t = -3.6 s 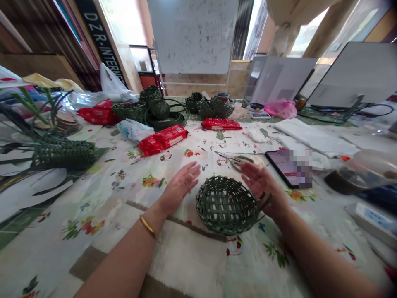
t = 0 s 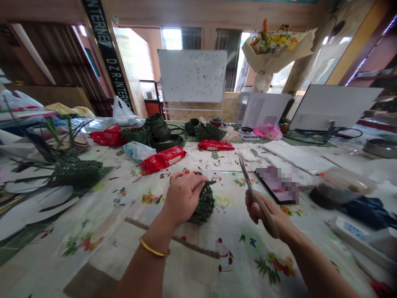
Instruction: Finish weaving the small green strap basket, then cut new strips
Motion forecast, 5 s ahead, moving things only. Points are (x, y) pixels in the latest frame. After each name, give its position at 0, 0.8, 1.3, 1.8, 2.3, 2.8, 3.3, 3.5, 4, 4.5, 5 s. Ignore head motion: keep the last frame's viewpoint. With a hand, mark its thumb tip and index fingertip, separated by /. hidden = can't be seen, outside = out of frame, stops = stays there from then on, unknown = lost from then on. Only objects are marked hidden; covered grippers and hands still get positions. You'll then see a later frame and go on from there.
small green woven strap basket: (203, 204) (207, 203) (217, 202) (219, 202) (219, 198) (220, 199) (223, 196) (223, 197) (222, 198) (211, 201) (212, 205)
metal scissors: (255, 197) (247, 206) (232, 215) (233, 215) (231, 213) (232, 215) (230, 213) (230, 214) (232, 214) (241, 224) (242, 224)
left hand: (205, 182)/(211, 182) (204, 182)/(207, 182) (216, 187)/(216, 187) (218, 189)/(221, 190) (217, 186)/(218, 187) (219, 188)/(221, 189) (222, 188)/(222, 189) (222, 187)/(221, 188) (219, 185)/(216, 185) (211, 192)/(215, 195) (212, 194)/(215, 199)
right hand: (246, 206)/(249, 211) (252, 218)/(239, 219) (227, 225)/(231, 227) (225, 220)/(235, 229) (225, 226)/(234, 225) (225, 225)/(230, 223) (223, 217)/(228, 223) (225, 217)/(231, 224) (229, 220)/(241, 229) (244, 239)/(248, 235) (250, 235)/(248, 239)

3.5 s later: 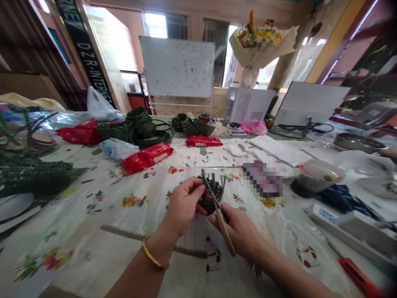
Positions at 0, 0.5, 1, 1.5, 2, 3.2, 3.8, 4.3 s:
small green woven strap basket: (210, 195) (209, 196) (196, 200) (198, 204) (197, 205) (194, 190) (190, 189) (197, 193)
metal scissors: (218, 210) (218, 211) (228, 220) (230, 220) (236, 221) (228, 196) (228, 194) (233, 194)
left hand: (207, 185)/(207, 186) (204, 183)/(202, 182) (196, 191)/(200, 193) (197, 193)/(201, 198) (198, 193)/(201, 198) (187, 173)/(189, 177) (180, 175)/(178, 173) (183, 177)/(186, 171)
right hand: (211, 216)/(218, 222) (215, 218)/(227, 226) (231, 237)/(235, 231) (235, 233)/(235, 236) (229, 234)/(242, 230) (231, 198)/(231, 194) (225, 199)/(223, 193) (217, 209)/(220, 183)

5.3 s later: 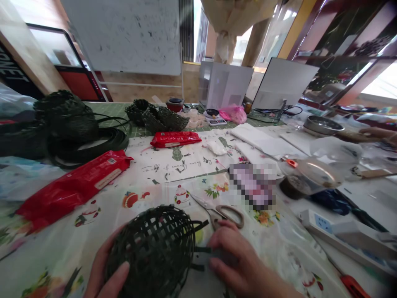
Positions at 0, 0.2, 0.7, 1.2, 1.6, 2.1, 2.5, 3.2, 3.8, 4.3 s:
small green woven strap basket: (153, 255) (160, 257) (167, 280) outside (163, 297) (165, 288) (167, 287) (167, 294) outside outside
right hand: (214, 261)/(209, 249) (214, 293)/(203, 251) (209, 257)/(204, 252) (210, 260)/(195, 262) (195, 265)/(193, 265) (190, 260)/(198, 270) (190, 262)/(200, 272) (188, 269)/(198, 270) (216, 276)/(215, 268) (196, 270)/(198, 268)

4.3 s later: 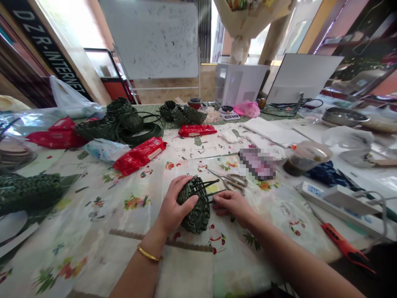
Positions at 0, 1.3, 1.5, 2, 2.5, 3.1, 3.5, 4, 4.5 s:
small green woven strap basket: (195, 205) (192, 201) (191, 200) (192, 203) (192, 207) (190, 207) (190, 208) (190, 206) (185, 205)
left hand: (195, 195)/(193, 178) (186, 187)/(186, 175) (185, 186)/(186, 175) (190, 194)/(190, 177) (192, 202)/(194, 182) (194, 207)/(193, 183) (190, 207)/(191, 183) (185, 204)/(188, 182) (175, 205)/(181, 181)
right hand: (213, 198)/(214, 201) (208, 200)/(214, 203) (207, 197)/(214, 203) (206, 199)/(213, 202) (205, 202)/(213, 203) (206, 201)/(211, 204) (205, 202)/(212, 203) (207, 201)/(214, 199) (204, 199)/(209, 200)

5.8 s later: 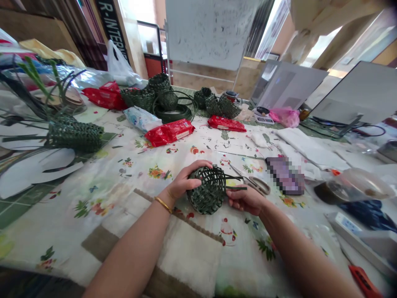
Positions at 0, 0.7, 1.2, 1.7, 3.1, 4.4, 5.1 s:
small green woven strap basket: (207, 190) (210, 188) (209, 189) (209, 184) (210, 187) (208, 182) (192, 166)
left hand: (201, 184)/(212, 169) (210, 184)/(215, 166) (210, 185)/(215, 167) (205, 178)/(212, 165) (211, 184)/(218, 166) (206, 177)/(212, 163) (178, 153)/(190, 149)
right hand: (226, 194)/(231, 197) (231, 191)/(223, 188) (229, 190)/(228, 191) (227, 186)/(227, 191) (223, 186)/(226, 192) (224, 182)/(229, 186) (229, 174)/(228, 176)

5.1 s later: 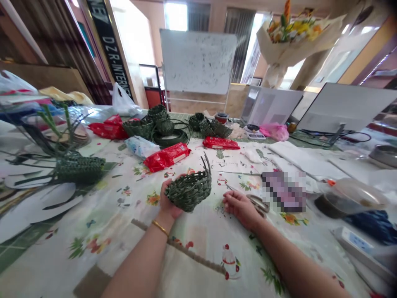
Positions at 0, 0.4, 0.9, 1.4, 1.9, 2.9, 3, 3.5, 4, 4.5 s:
small green woven strap basket: (189, 190) (182, 189) (175, 187) (177, 181) (196, 198) (212, 214) (212, 214) (211, 214) (211, 215) (214, 215)
left hand: (174, 178)/(186, 174) (168, 179)/(183, 176) (159, 178)/(175, 174) (161, 172)/(173, 166) (181, 181)/(190, 176) (206, 204)/(216, 188) (207, 205)/(217, 188) (205, 204)/(216, 186) (207, 208)/(217, 189) (213, 209)/(219, 187)
right hand: (226, 195)/(225, 197) (242, 207)/(239, 202) (218, 260)/(219, 254) (181, 284)/(177, 243) (237, 198)/(235, 204) (231, 219)/(227, 214) (230, 219)/(227, 215) (229, 218)/(231, 223) (226, 220)/(232, 226) (228, 210)/(231, 213)

